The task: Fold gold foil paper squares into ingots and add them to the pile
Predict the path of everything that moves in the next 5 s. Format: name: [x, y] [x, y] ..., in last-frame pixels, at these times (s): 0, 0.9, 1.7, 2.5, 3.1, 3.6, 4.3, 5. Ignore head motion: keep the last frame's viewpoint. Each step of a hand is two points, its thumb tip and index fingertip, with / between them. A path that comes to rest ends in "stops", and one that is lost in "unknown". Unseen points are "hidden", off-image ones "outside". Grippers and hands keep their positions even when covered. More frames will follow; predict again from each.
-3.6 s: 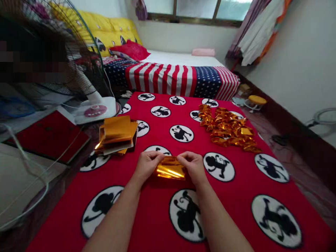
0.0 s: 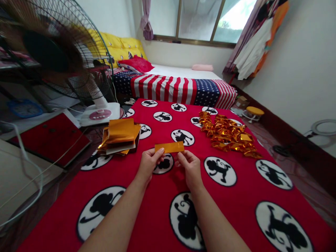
gold foil paper sheet: [170, 148] [166, 150] [167, 162] [168, 168] [170, 168] [166, 178] [180, 165] [172, 165]
left hand: [165, 149]/[164, 156] [162, 150]/[159, 158] [161, 148]/[158, 142] [169, 156]/[169, 158] [169, 156]/[167, 158] [171, 162]/[171, 163] [157, 155]/[157, 156] [173, 160]/[172, 160]
right hand: [179, 153]/[177, 156] [181, 152]/[182, 149] [179, 156]/[180, 157] [177, 157]/[178, 159] [181, 155]/[181, 160] [173, 159]/[174, 165] [189, 153]/[191, 159] [175, 159]/[180, 147]

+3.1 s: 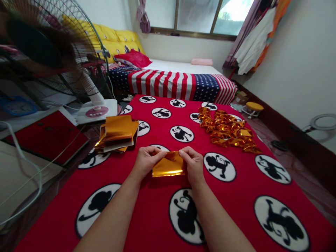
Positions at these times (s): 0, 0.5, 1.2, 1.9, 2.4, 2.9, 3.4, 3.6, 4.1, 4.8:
gold foil paper sheet: [169, 165] [165, 175] [179, 162] [171, 161] [170, 160] [169, 159] [172, 147] [170, 151] [163, 144] [173, 150]
left hand: [168, 153]/[165, 155] [169, 158]/[170, 160] [156, 152]/[156, 153] [172, 156]/[171, 157] [169, 155]/[168, 155] [164, 151]/[163, 155] [153, 140]/[160, 147] [156, 142]/[164, 149] [155, 141]/[153, 139] [155, 143]/[157, 135]
right hand: [180, 151]/[180, 157] [172, 156]/[173, 162] [188, 149]/[190, 155] [174, 155]/[178, 144] [177, 155]/[181, 146] [177, 153]/[183, 147] [185, 151]/[187, 150] [183, 153]/[183, 154] [177, 161]/[171, 164] [184, 148]/[185, 147]

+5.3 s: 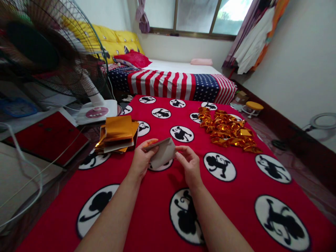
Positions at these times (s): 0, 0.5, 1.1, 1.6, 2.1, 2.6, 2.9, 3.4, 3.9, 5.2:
gold foil paper sheet: [162, 153] [172, 159] [170, 159] [166, 154] [168, 149] [168, 148] [169, 148] [169, 151] [169, 150] [172, 150]
left hand: [161, 147]/[157, 141] [164, 148]/[158, 136] [165, 152]/[169, 155] [157, 162]/[165, 150] [166, 161]/[167, 148] [168, 159]/[168, 152] [166, 149]/[167, 156] [168, 150]/[169, 154] [166, 151]/[167, 156] [167, 153]/[165, 153]
right hand: [176, 153]/[177, 150] [182, 150]/[187, 150] [181, 150]/[182, 151] [178, 160]/[175, 149] [173, 159]/[172, 153] [176, 154]/[173, 152] [180, 150]/[175, 155] [176, 153]/[180, 160] [178, 151]/[182, 159] [180, 150]/[187, 148]

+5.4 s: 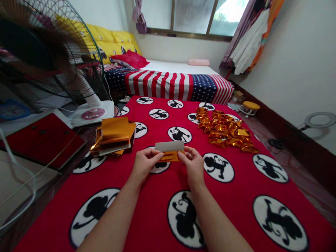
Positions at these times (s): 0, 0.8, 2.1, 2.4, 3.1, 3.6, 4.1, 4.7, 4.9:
left hand: [165, 154]/[162, 154] [165, 155]/[158, 144] [164, 154]/[157, 142] [164, 155]/[157, 142] [164, 155]/[154, 152] [163, 154]/[154, 146] [163, 156]/[155, 145] stops

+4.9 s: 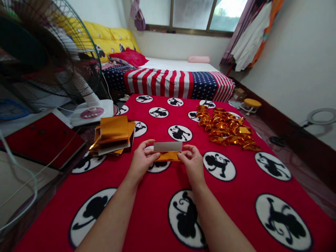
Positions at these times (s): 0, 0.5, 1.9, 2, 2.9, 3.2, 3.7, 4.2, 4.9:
left hand: [163, 154]/[155, 141] [163, 153]/[155, 141] [158, 156]/[159, 148] [157, 156]/[158, 149] [164, 159]/[163, 160] [163, 161]/[163, 159] [160, 161]/[164, 159] [162, 162]/[163, 159] [157, 160]/[164, 158]
right hand: [178, 152]/[183, 148] [178, 152]/[184, 148] [179, 157]/[180, 149] [179, 156]/[180, 150] [168, 159]/[174, 158] [172, 161]/[175, 158] [181, 162]/[175, 158] stops

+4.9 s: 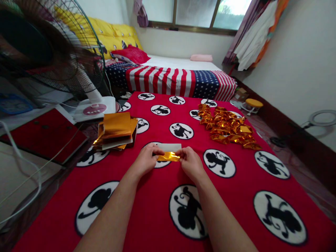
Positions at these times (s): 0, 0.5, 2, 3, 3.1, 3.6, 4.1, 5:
left hand: [159, 156]/[165, 155] [167, 156]/[164, 155] [166, 159]/[165, 155] [158, 158]/[165, 154] [155, 158]/[166, 154] [161, 159]/[166, 155] [159, 158]/[166, 154] [164, 160]/[162, 150]
right hand: [183, 160]/[177, 155] [170, 157]/[177, 155] [172, 158]/[176, 155] [180, 160]/[176, 156] [185, 160]/[176, 156] [180, 160]/[176, 156] [178, 160]/[176, 155] [184, 145]/[185, 148]

